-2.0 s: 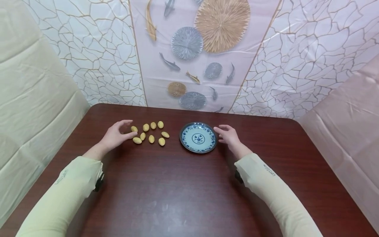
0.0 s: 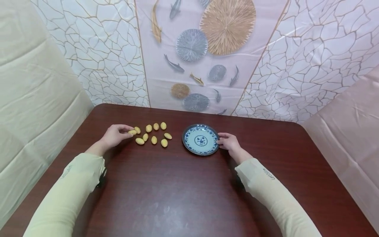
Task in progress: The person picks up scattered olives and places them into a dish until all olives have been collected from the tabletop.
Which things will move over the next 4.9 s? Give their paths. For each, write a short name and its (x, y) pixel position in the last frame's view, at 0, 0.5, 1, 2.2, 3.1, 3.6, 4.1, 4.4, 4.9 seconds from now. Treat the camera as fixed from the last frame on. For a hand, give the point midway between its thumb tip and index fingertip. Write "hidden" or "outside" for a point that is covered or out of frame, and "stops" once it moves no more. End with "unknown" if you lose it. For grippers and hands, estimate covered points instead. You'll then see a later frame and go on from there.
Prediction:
yellow olive: (133, 132) (142, 128) (156, 125) (191, 129) (203, 140) (206, 147) stops
left hand: (138, 132) (147, 128) (160, 125) (195, 130) (206, 141) (210, 146) (209, 147) (207, 141) (183, 124)

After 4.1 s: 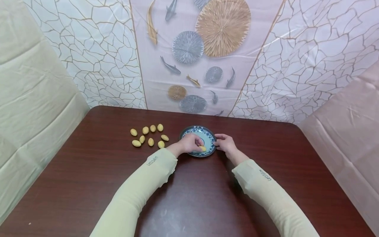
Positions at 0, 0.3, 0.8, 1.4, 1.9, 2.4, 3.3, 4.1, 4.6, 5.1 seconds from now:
yellow olive: (136, 144) (136, 144) (136, 144) (136, 144) (136, 144) (137, 143) (140, 135) (157, 128) (176, 131) (187, 135)
left hand: (206, 148) (204, 142) (180, 125) (148, 129) (143, 137) (143, 142) (145, 136) (162, 128) (181, 131) (192, 135)

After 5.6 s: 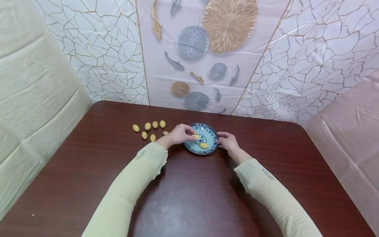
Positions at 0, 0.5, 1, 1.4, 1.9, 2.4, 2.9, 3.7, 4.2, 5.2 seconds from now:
yellow olive: (195, 137) (197, 143) stops
yellow olive: (136, 128) (136, 128) (136, 128) (136, 128) (136, 128) (136, 128) (137, 127) (136, 127) (137, 123) (153, 122)
left hand: (200, 137) (201, 143) (200, 142) (187, 130) (161, 119) (145, 120) (142, 125) (143, 127) (142, 123) (158, 122)

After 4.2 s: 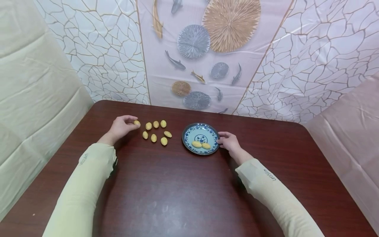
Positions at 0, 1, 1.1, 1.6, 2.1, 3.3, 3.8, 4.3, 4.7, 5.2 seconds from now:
yellow olive: (137, 123) (154, 122) (156, 122) (170, 124) (180, 126) (195, 137) stops
left hand: (143, 122) (159, 122) (161, 122) (175, 123) (185, 125) (199, 136) (200, 135) (191, 123) (174, 114) (155, 120)

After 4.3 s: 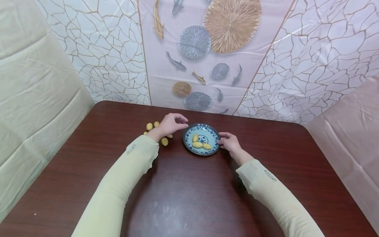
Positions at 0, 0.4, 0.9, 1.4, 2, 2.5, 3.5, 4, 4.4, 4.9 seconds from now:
yellow olive: (145, 133) (145, 133) (145, 133) (145, 133) (146, 136) (145, 135) (147, 136) (147, 127) (155, 124) (170, 123)
left hand: (191, 124) (174, 115) (155, 120) (152, 131) (152, 135) (152, 134) (151, 135) (152, 127) (159, 123) (174, 123)

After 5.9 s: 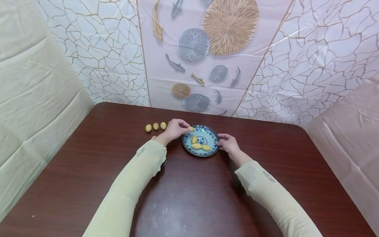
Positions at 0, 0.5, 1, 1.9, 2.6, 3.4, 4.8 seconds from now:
yellow olive: (191, 128) (195, 132) stops
left hand: (194, 129) (199, 132) (201, 133) (195, 123) (173, 117) (154, 119) (153, 124)

